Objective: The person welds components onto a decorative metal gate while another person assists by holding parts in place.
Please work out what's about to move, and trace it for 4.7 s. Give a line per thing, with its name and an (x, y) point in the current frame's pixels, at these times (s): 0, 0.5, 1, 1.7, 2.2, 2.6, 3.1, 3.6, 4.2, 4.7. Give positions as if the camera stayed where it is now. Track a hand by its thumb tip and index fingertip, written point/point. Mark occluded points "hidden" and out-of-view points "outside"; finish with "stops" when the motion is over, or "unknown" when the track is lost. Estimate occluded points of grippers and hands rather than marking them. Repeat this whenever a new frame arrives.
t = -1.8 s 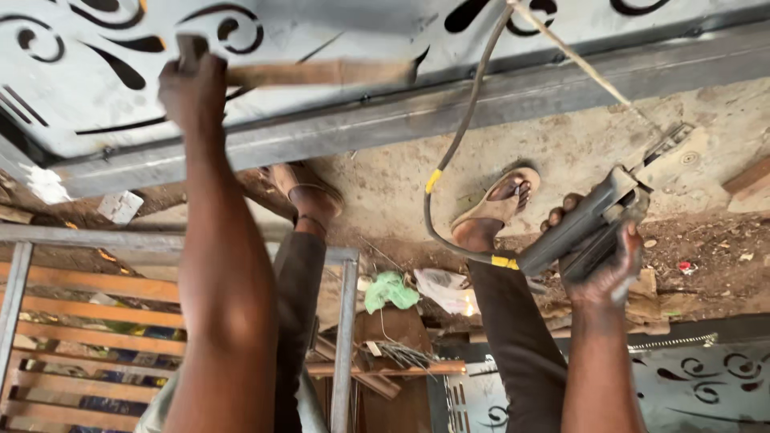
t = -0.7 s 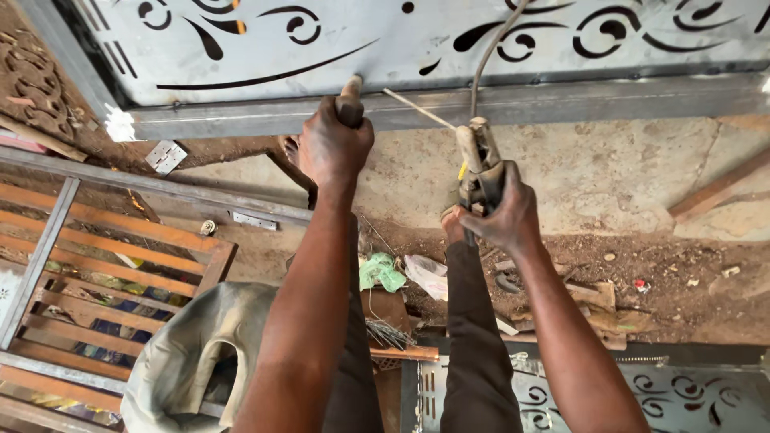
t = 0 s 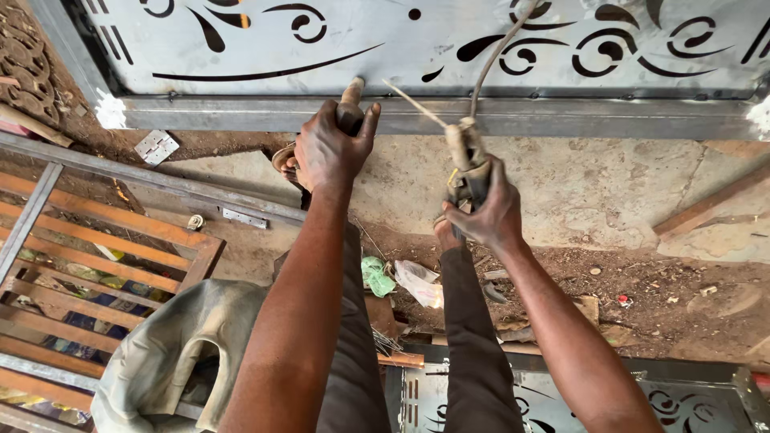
wooden-handled hammer: (350, 105) (348, 108) (351, 105) (356, 98) (360, 100) (362, 102) (368, 109) (368, 106) (371, 116) (355, 106)
welding electrode holder with rod: (470, 166) (496, 168) (454, 170) (440, 178) (446, 170) (442, 168) (445, 175) (436, 175) (449, 173) (476, 176)
left hand: (376, 110)/(345, 123) (368, 108)/(346, 125) (367, 104)/(348, 116) (382, 101)/(358, 108) (381, 101)/(357, 106) (376, 98)/(360, 115) (383, 104)/(360, 115) (382, 102)/(366, 120) (387, 110)/(363, 121) (354, 125)/(342, 130)
right hand: (445, 199)/(477, 160) (472, 166)/(490, 154) (437, 211)/(471, 156) (435, 219)/(467, 160) (439, 213)/(472, 155) (435, 210)/(466, 151) (438, 218)/(467, 162) (432, 221)/(464, 164) (442, 210)/(464, 174) (452, 216)/(481, 176)

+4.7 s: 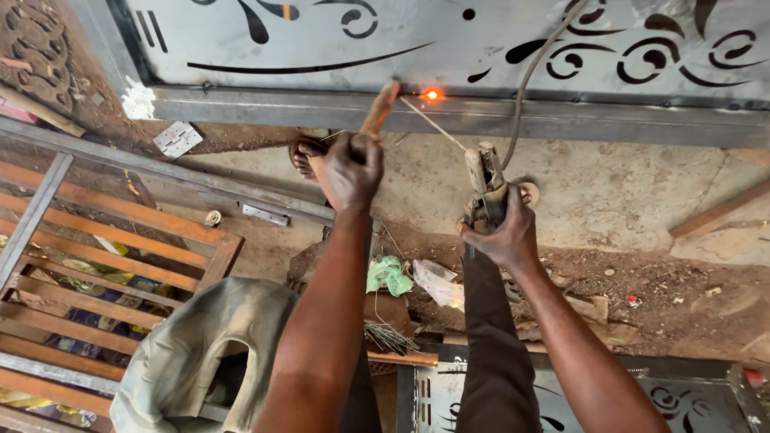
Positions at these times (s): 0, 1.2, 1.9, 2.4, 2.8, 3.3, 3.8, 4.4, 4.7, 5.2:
wooden-handled hammer: (375, 118) (343, 119) (343, 123) (344, 122) (346, 119) (345, 125) (344, 124) (349, 125) stops
welding electrode holder with rod: (487, 190) (437, 174) (413, 185) (409, 184) (409, 182) (409, 182) (407, 179) (407, 178) (409, 181) (422, 175)
left hand: (374, 136)/(360, 140) (350, 122)/(336, 137) (351, 124)/(339, 136) (355, 122)/(341, 136) (357, 122)/(341, 134) (356, 123)/(341, 137) (355, 120)/(342, 138) (361, 122)/(350, 140) (367, 122)/(349, 135) (362, 123)/(355, 140)
right hand: (463, 227)/(492, 190) (418, 209)/(447, 181) (407, 224)/(433, 186) (402, 223)/(428, 179) (404, 220)/(429, 182) (403, 219)/(429, 178) (400, 216)/(427, 178) (404, 214)/(427, 180) (403, 215)/(429, 180) (408, 214)/(441, 182)

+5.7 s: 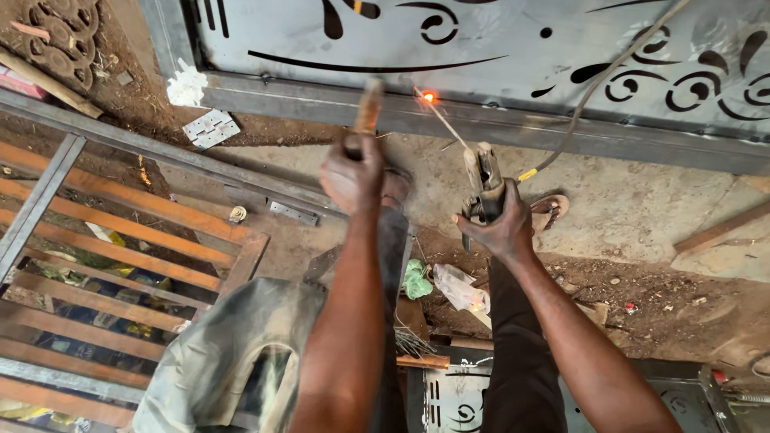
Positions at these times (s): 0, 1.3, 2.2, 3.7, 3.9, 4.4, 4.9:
wooden-handled hammer: (366, 118) (322, 106) (324, 110) (327, 106) stops
welding electrode holder with rod: (485, 186) (398, 165) (397, 165) (404, 155) (407, 153) (412, 151) (430, 155)
left hand: (364, 129)/(344, 142) (323, 102)/(317, 123) (329, 113)/(320, 134) (335, 112)/(324, 133) (332, 112)/(322, 133) (342, 115)/(328, 134) (335, 116)/(327, 131)
right hand: (455, 218)/(485, 188) (393, 202)/(421, 161) (389, 201)/(421, 157) (395, 192)/(422, 153) (397, 187)/(429, 148) (401, 185)/(430, 150) (403, 189)/(431, 156)

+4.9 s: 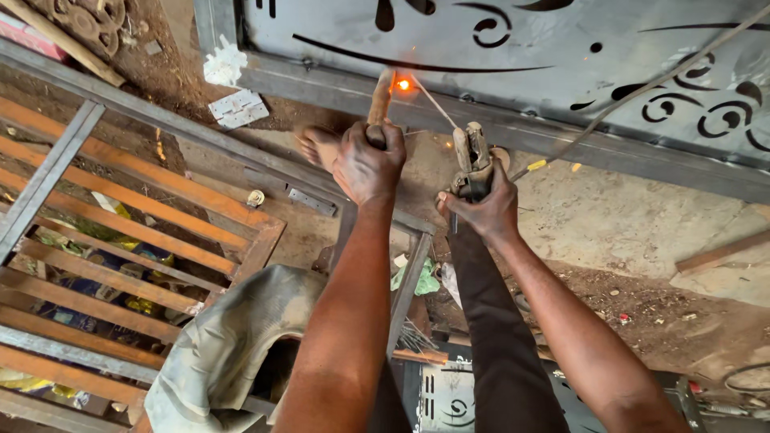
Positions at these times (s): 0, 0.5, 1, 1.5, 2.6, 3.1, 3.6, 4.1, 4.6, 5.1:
wooden-handled hammer: (379, 108) (332, 107) (342, 110) (341, 110) (341, 107) (339, 105) (340, 105) (342, 103) stops
welding electrode holder with rod: (473, 164) (450, 159) (430, 152) (420, 163) (422, 147) (425, 139) (423, 136) (428, 134) (426, 134) (444, 136)
left hand: (383, 120)/(371, 134) (306, 113)/(301, 132) (340, 114)/(333, 135) (331, 111)/(324, 128) (346, 109)/(333, 129) stops
right hand: (443, 197)/(473, 164) (433, 196)/(463, 152) (419, 189)/(446, 156) (417, 200)/(445, 157) (399, 187)/(437, 130) (404, 180)/(436, 129) (401, 180)/(436, 112) (402, 178)/(441, 120) (401, 180)/(436, 116) (416, 182)/(447, 141)

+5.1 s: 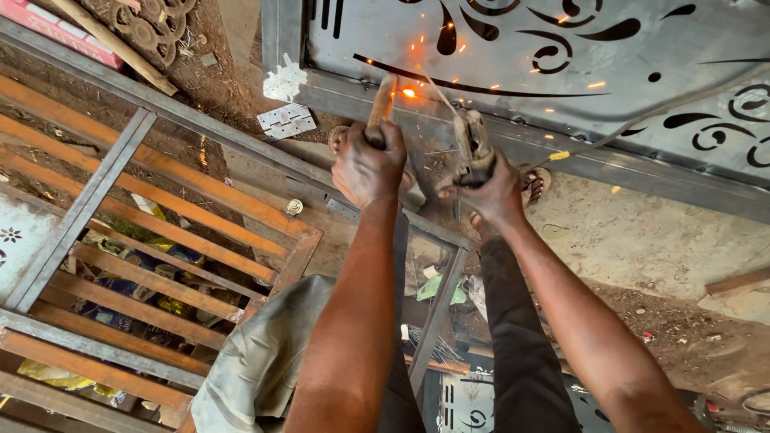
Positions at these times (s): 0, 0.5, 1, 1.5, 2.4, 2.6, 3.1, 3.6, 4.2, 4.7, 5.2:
wooden-handled hammer: (381, 111) (322, 95) (329, 101) (324, 101) (323, 99) (323, 98) (325, 97) (325, 100) (325, 101) (334, 102) (375, 124)
welding electrode holder with rod: (473, 150) (460, 159) (420, 142) (415, 133) (410, 133) (411, 132) (413, 130) (414, 131) (413, 130) (445, 127) (461, 118)
left hand: (383, 120)/(371, 138) (301, 99)/(302, 120) (324, 100)/(317, 125) (324, 102)/(313, 127) (332, 109)/(318, 125) (336, 106)/(316, 119) (343, 108)/(315, 119) (344, 108)/(316, 117) (345, 110)/(320, 124) (343, 110)/(330, 128) (380, 152)/(372, 159)
right hand: (443, 193)/(474, 155) (440, 203)/(461, 154) (406, 176)/(438, 125) (403, 173)/(426, 121) (400, 170)/(419, 118) (399, 168)/(416, 126) (402, 166)/(418, 129) (401, 167)/(417, 134) (402, 168)/(420, 114) (420, 164)/(442, 134) (442, 156)/(465, 116)

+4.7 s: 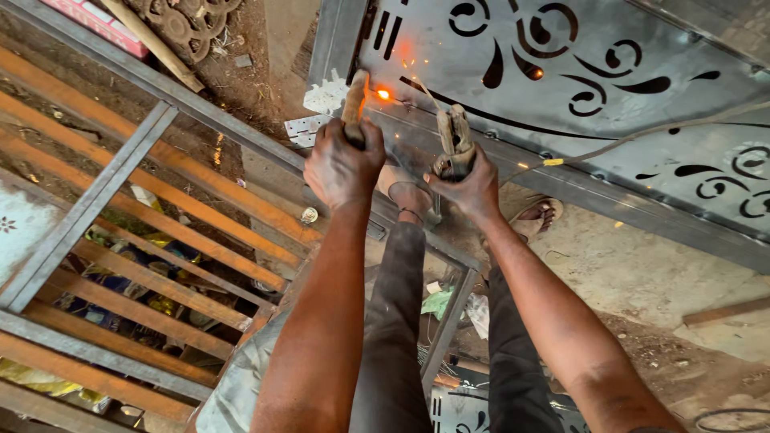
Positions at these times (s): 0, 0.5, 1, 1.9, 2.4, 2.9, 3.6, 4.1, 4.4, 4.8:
wooden-handled hammer: (354, 108) (390, 135) (388, 137) (385, 131) (384, 129) (383, 132) (387, 113) (380, 98) (344, 45) (329, 28)
welding electrode holder with rod: (456, 144) (473, 138) (435, 140) (433, 144) (430, 142) (428, 141) (459, 132) (456, 73) (469, 5) (375, 25)
left hand: (362, 117)/(346, 133) (393, 162)/(383, 168) (388, 151)/(376, 161) (385, 138)/(364, 151) (386, 140)/(376, 161) (387, 139)/(375, 154) (385, 145)/(372, 154) (371, 113)/(354, 125) (334, 56)/(321, 84) (324, 12)/(309, 53)
right hand: (428, 178)/(452, 151) (451, 172)/(477, 135) (422, 170)/(443, 134) (420, 172)/(445, 145) (418, 172)/(446, 136) (418, 172)/(440, 138) (432, 159)/(462, 130) (441, 119)/(478, 58) (471, 56)/outside (380, 73)/(399, 13)

